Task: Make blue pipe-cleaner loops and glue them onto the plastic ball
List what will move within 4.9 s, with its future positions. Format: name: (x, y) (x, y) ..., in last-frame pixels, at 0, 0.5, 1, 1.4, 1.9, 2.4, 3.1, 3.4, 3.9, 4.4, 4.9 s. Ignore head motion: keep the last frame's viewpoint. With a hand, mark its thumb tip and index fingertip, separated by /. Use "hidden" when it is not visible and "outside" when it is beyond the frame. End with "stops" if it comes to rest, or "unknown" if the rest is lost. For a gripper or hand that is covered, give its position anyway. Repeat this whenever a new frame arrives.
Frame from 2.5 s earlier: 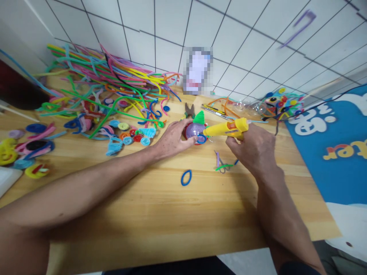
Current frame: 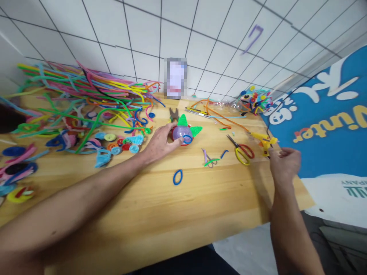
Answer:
right hand: (268, 145)/(278, 150) (189, 145)/(190, 140) (189, 142)/(188, 137) (188, 142)/(187, 137) (188, 142)/(187, 138) (188, 142)/(188, 138) (188, 142)/(186, 138) (188, 143)/(186, 138) (189, 142)/(190, 138) (188, 144)/(193, 139) (193, 141)/(198, 134)

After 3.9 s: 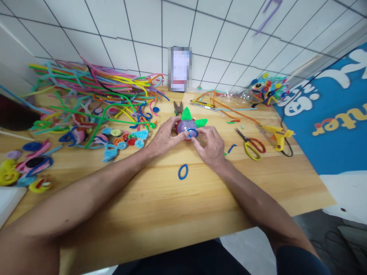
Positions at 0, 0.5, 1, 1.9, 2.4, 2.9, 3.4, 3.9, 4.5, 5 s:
left hand: (187, 133)/(184, 121) (187, 132)/(184, 123) (190, 131)/(186, 122) (192, 134)/(184, 129) (193, 138)/(185, 128) (194, 139)/(185, 131) stops
right hand: (194, 137)/(194, 132) (193, 139)/(198, 133) (198, 135)/(204, 128) (200, 135)/(203, 129) (197, 141)/(198, 133) (196, 142)/(195, 133) stops

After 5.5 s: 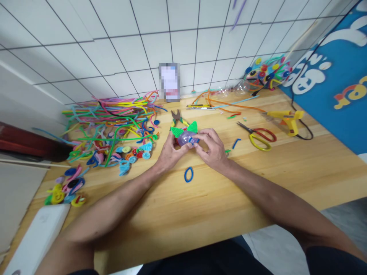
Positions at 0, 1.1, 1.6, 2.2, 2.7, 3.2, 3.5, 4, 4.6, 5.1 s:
purple plastic ball with green ears: (187, 138) (187, 138) (185, 137) (178, 131) (167, 124) (179, 131) (183, 133) stops
pliers with yellow-black handles: (178, 118) (178, 118) (178, 118) (178, 118) (179, 118) (182, 121) stops
right hand: (196, 143)/(191, 137) (197, 143)/(191, 138) (198, 141)/(193, 136) (206, 144)/(203, 141) (189, 138)/(192, 128) (198, 140)/(195, 132) (195, 142)/(194, 130) (194, 140)/(192, 129) (196, 139)/(191, 127) (192, 142)/(187, 131)

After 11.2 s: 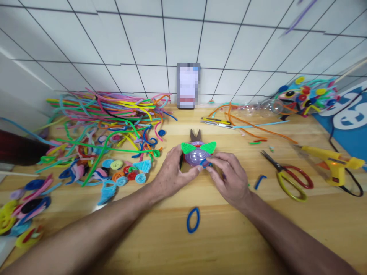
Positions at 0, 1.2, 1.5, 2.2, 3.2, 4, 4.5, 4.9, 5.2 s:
left hand: (201, 167)/(196, 151) (200, 166)/(195, 152) (201, 167)/(196, 150) (201, 167)/(194, 153) (200, 166)/(193, 154) (200, 165)/(193, 154) (185, 152)/(187, 140) outside/(264, 222) unknown
right hand: (209, 166)/(205, 158) (208, 166)/(206, 160) (209, 166)/(206, 159) (209, 167)/(203, 160) (209, 167)/(200, 160) (209, 167)/(200, 161) (227, 167)/(227, 153) (294, 267)/(277, 255) outside

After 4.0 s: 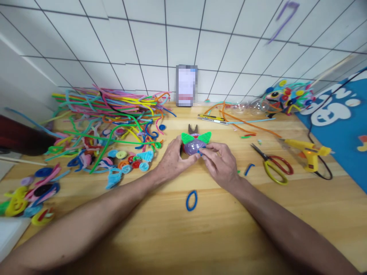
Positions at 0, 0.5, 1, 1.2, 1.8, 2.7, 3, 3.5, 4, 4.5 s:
left hand: (198, 154)/(191, 145) (185, 140)/(186, 132) (237, 223)/(240, 164) outside (152, 145)/(155, 155) (193, 159)/(189, 144) (194, 158)/(190, 144) (194, 158)/(190, 145) stops
right hand: (205, 155)/(197, 149) (220, 152)/(220, 139) (266, 211)/(255, 206) (208, 258)/(196, 256) (314, 179)/(297, 183) (208, 160)/(208, 149) (208, 159)/(207, 147) (209, 158)/(206, 146) (214, 154)/(214, 143) (199, 200)/(198, 197)

